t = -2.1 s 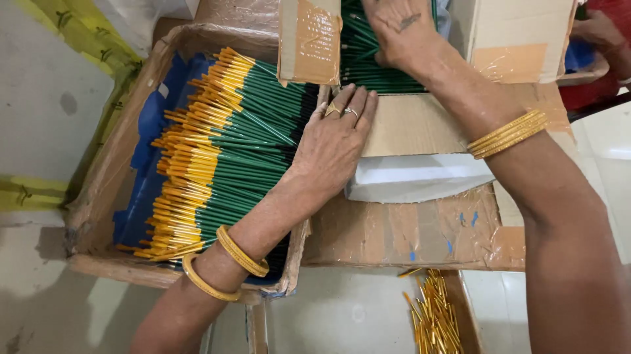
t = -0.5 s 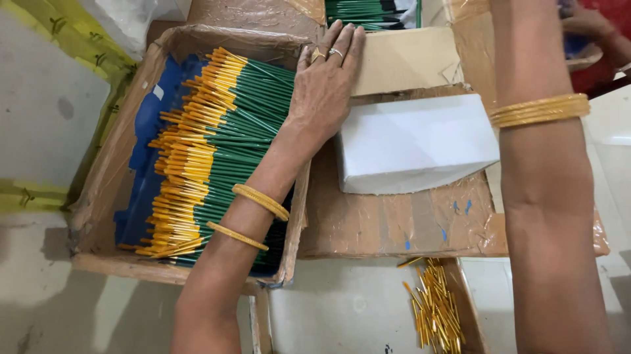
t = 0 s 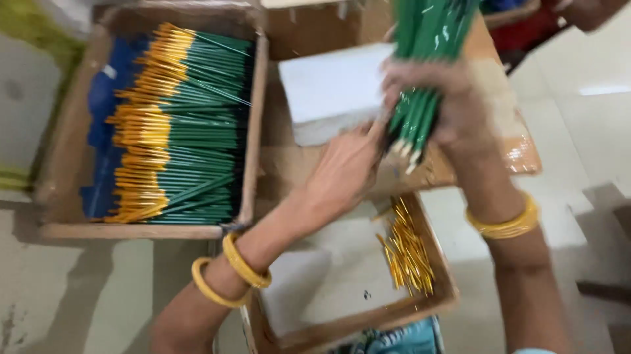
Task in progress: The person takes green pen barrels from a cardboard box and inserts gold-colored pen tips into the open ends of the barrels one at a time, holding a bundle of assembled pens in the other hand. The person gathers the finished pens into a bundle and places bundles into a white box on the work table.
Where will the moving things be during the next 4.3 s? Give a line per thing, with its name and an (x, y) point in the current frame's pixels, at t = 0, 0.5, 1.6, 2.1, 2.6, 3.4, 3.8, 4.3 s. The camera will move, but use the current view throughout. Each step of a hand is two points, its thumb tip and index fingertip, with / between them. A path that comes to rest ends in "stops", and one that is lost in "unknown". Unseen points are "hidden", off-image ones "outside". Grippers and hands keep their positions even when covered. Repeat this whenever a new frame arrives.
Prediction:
bundle of green barrels: (429, 69) (349, 245) (334, 273) (334, 308) (343, 294) (336, 293) (338, 294) (331, 299)
left hand: (377, 148)/(382, 86) (342, 258)/(342, 240) (349, 280)/(342, 261) (345, 304)/(343, 294) (352, 295)/(350, 282) (349, 289)/(348, 283) (350, 291)/(348, 283) (348, 300)/(348, 291)
right hand: (409, 64)/(398, 44) (340, 252)/(346, 235) (338, 299)/(331, 281) (352, 295)/(346, 284) (354, 284)/(349, 274) (369, 322)/(345, 308) (370, 311)/(351, 304) (364, 290)/(365, 288)

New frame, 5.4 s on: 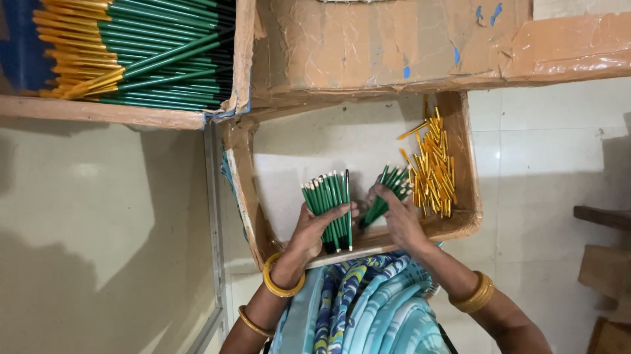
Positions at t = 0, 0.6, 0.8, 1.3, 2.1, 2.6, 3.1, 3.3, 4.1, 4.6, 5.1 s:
bundle of green barrels: (330, 209) (337, 209) (350, 209) (350, 208) (337, 216) (353, 211) (339, 219) (341, 219) (338, 220) (343, 204) (435, 104)
left hand: (345, 208)/(348, 200) (350, 213)/(351, 191) (348, 219)/(346, 196) (348, 221)/(348, 198) (347, 219)/(351, 203) (354, 225)/(354, 194) (342, 221)/(348, 204) (344, 219)/(355, 193) (339, 220)/(353, 189) (336, 194)/(344, 186) (463, 168)/(436, 50)
right hand: (378, 203)/(372, 193) (359, 202)/(359, 203) (353, 205)/(354, 199) (353, 209)/(349, 196) (369, 227)/(363, 208) (356, 213)/(353, 203) (368, 241)/(349, 216) (365, 230)/(363, 208) (359, 234)/(344, 211) (337, 219)/(339, 197) (388, 127)/(397, 84)

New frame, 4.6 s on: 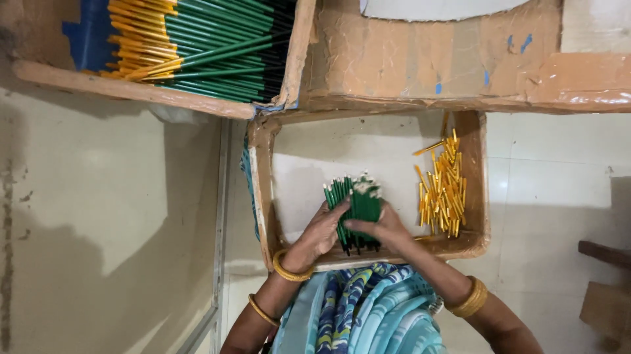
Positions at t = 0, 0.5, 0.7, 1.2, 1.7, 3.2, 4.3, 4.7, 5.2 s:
bundle of green barrels: (355, 210) (462, 120) (535, 8) (530, 11) (514, 16) outside outside outside outside
white box: (439, 9) (439, 9) (439, 9) (439, 9) (439, 9) outside outside outside outside
left hand: (348, 201)/(356, 194) (491, 175)/(475, 69) (569, 70)/outside (598, 35)/outside outside outside (249, 42)/outside (271, 15)/outside outside
right hand: (349, 225)/(351, 203) (411, 138)/(421, 100) (441, 61)/(443, 29) (457, 70)/outside (475, 104)/(542, 18) outside outside outside outside

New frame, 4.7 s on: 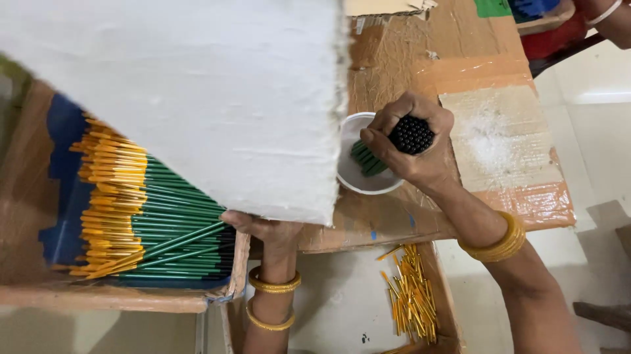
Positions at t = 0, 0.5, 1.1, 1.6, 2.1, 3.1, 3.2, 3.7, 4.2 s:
bundle of green barrels: (394, 145) (464, 129) (563, 142) (571, 146) (598, 135) outside outside outside outside
white box: (207, 98) (298, 98) (396, 152) (350, 208) stops
pile of gold tips: (413, 295) (413, 295) (413, 295) (413, 295) (413, 295) (413, 295) (413, 295) (413, 295) (406, 275)
left hand: (227, 219)/(260, 165) (250, 217)/(265, 160) (374, 255)/(325, 194) (438, 238)/(436, 212) (513, 278)/(516, 223) outside outside outside outside
right hand: (367, 134)/(392, 132) (464, 93)/(485, 93) (555, 111)/(571, 124) (566, 110)/(586, 124) (609, 100)/(618, 120) outside outside outside (400, 334)/(406, 309)

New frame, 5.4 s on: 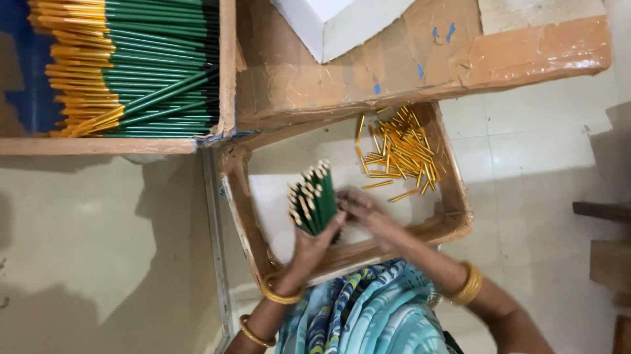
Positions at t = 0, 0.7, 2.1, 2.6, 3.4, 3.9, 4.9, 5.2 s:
bundle of green barrels: (314, 204) (296, 210) (290, 210) (288, 212) (313, 214) (297, 214) (302, 213) (319, 227)
green barrel with gold tip: hidden (326, 193) (266, 182) stops
green barrel with gold tip: hidden hidden hidden (308, 194) (342, 198) (335, 198) stops
green barrel with gold tip: hidden hidden hidden hidden hidden (326, 201) (348, 196) (344, 196)
left hand: (346, 220)/(343, 212) (319, 224)/(317, 209) (307, 223)/(300, 216) (314, 225)/(311, 220) (327, 235)/(327, 220) (319, 226)/(316, 219) (328, 226)/(327, 218) (321, 234)/(318, 221)
right hand: (352, 202)/(339, 191) (353, 149)/(349, 148) (363, 220)/(359, 212) (359, 191)/(354, 187) (362, 179)/(360, 182) (363, 170)/(357, 159) (368, 178)/(367, 178) (358, 181)/(356, 180)

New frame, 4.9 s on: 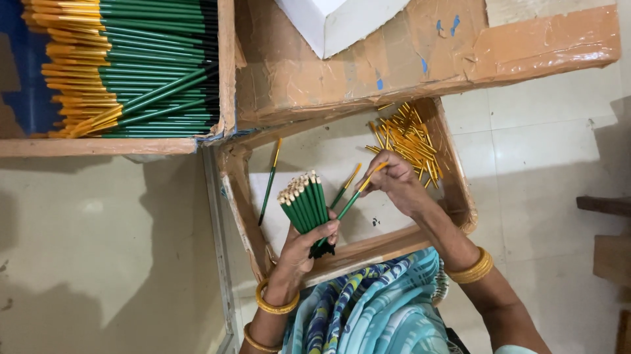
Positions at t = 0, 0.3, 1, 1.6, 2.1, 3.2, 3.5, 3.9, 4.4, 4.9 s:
bundle of green barrels: (308, 211) (325, 225) (297, 209) (330, 229) (296, 220) (297, 209) (305, 213) (302, 212) (310, 212) (305, 226)
green barrel with gold tip: (356, 196) (351, 194) (335, 193) stops
green barrel with gold tip: hidden hidden hidden (343, 195) (352, 198) (319, 189) (286, 182) stops
green barrel with gold tip: hidden hidden hidden hidden (321, 207) (283, 213) stops
green barrel with gold tip: hidden hidden hidden hidden hidden hidden hidden (337, 199) (356, 198) (331, 205)
left hand: (334, 224)/(332, 215) (327, 231)/(324, 219) (323, 220)/(322, 209) (330, 234)/(325, 216) (323, 227)/(319, 220) (315, 220)/(308, 207) (327, 227)/(323, 226) (327, 224)/(325, 213) (335, 223)/(334, 216) (325, 242)/(321, 244)
right hand: (373, 174)/(372, 174) (363, 177)/(360, 176) (370, 151)/(370, 147) (357, 175)/(356, 178) (381, 128)/(386, 124) (345, 231)/(340, 215) (384, 185)/(381, 173) (383, 157)/(387, 151) (373, 174)/(370, 176) (384, 196)/(379, 188)

